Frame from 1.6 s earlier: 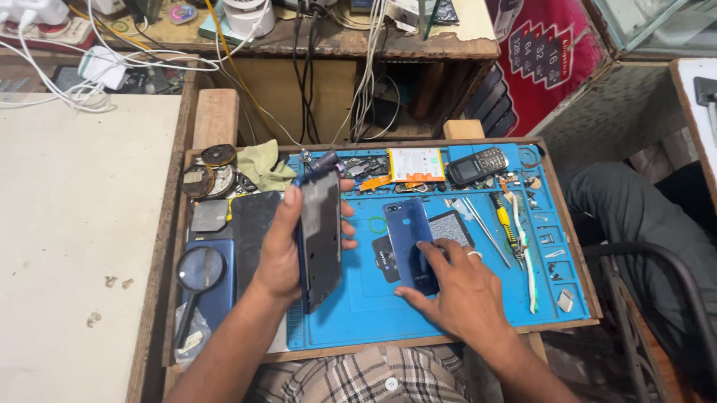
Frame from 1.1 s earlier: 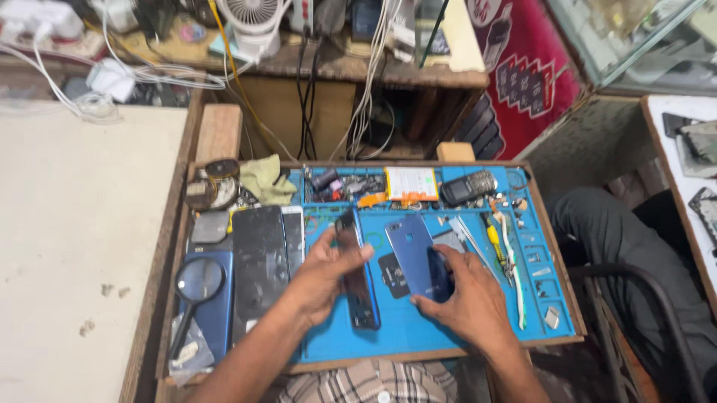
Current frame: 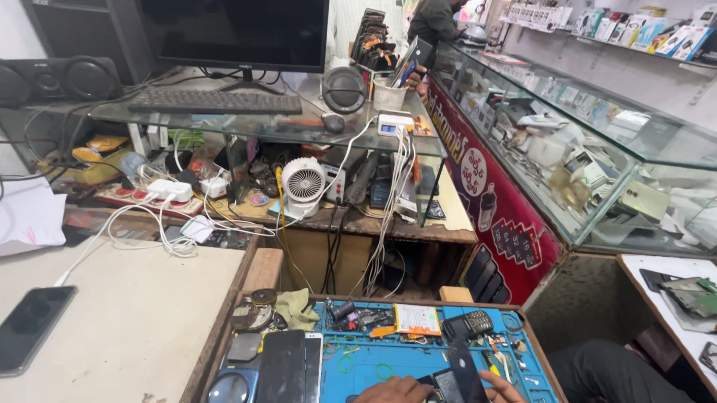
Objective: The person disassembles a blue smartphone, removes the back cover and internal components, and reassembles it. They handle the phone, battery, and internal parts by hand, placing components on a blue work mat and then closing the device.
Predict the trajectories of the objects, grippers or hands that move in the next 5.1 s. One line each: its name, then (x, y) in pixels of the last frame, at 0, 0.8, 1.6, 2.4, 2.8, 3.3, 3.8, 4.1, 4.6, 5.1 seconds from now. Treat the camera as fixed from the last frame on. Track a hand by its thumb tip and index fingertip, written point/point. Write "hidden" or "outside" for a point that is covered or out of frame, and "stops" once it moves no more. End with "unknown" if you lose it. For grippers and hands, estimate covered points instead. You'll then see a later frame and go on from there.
blue phone back cover: (465, 371) (461, 371) outside outside (399, 397) (403, 391) stops
dark smartphone body: (439, 388) (420, 395) hidden hidden (399, 400) (401, 395) (405, 379) stops
left hand: outside/(426, 383) outside/(422, 377) outside/(360, 368) outside/(355, 376) outside/(363, 370) (365, 386)/(368, 378) (361, 383)/(360, 374) (362, 382)/(358, 370) (369, 386)/(369, 375) (375, 397)/(372, 386)
right hand: (490, 382)/(474, 356) (470, 385)/(456, 362) outside/(407, 379) outside/(405, 386) outside/(412, 390) outside/(415, 382) (447, 389)/(445, 375) (448, 394)/(449, 390) (444, 395)/(443, 388) (439, 393)/(439, 383)

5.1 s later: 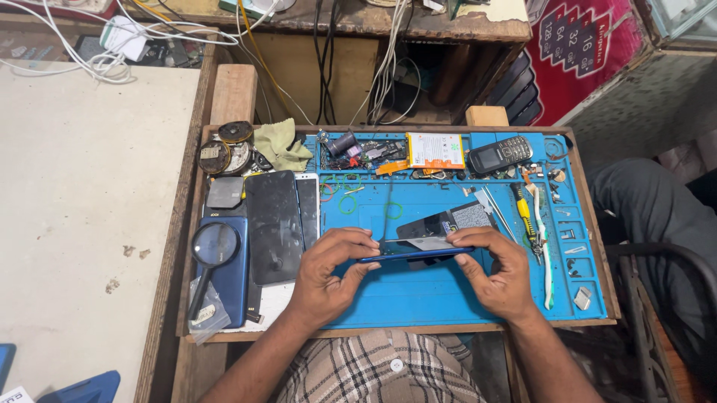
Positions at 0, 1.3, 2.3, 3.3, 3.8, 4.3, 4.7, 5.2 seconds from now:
blue phone back cover: (414, 256) (413, 274) (398, 279) (400, 271) (405, 269) (413, 266) (407, 265) (402, 262)
dark smartphone body: (414, 247) (414, 268) (399, 274) (403, 265) (410, 262) (417, 260) (414, 258) (403, 257)
left hand: (378, 266)/(374, 255) (384, 283)/(392, 277) (386, 283)/(388, 269) (393, 278)/(398, 268) (398, 277)/(397, 265) (393, 276)/(393, 266) (390, 274)/(388, 264) (380, 266)/(380, 256)
right hand: (455, 254)/(457, 244) (410, 276)/(422, 280) (410, 277)/(419, 268) (426, 278)/(429, 265) (427, 271)/(436, 262) (441, 274)/(450, 254) (445, 268)/(453, 255) (437, 272)/(439, 259)

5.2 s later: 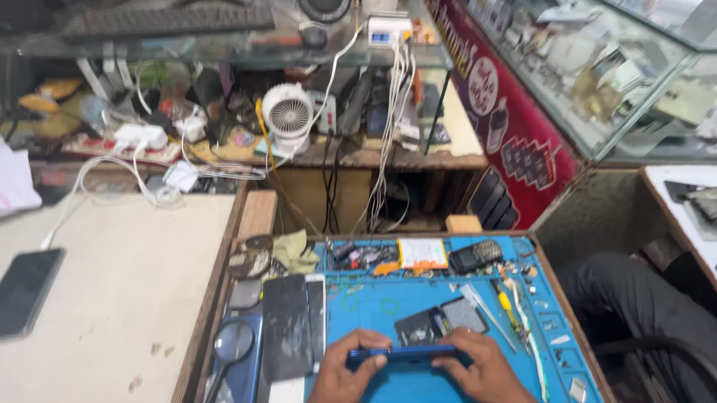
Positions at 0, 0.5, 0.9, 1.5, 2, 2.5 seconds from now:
blue phone back cover: (403, 355) (403, 349) (395, 335) (360, 341) (354, 337) (349, 339)
dark smartphone body: (403, 349) (405, 338) (397, 328) (373, 342) (409, 335) (454, 307)
left hand: (383, 358)/(382, 348) (375, 353)/(372, 325) (355, 364)/(366, 302) (377, 371)/(359, 298) (339, 343)/(359, 300) (321, 328)/(367, 306)
right hand: (436, 365)/(437, 352) (441, 359)/(434, 337) (443, 346)/(424, 320) (408, 368)/(396, 349) (440, 395)/(414, 343) (508, 337)/(444, 328)

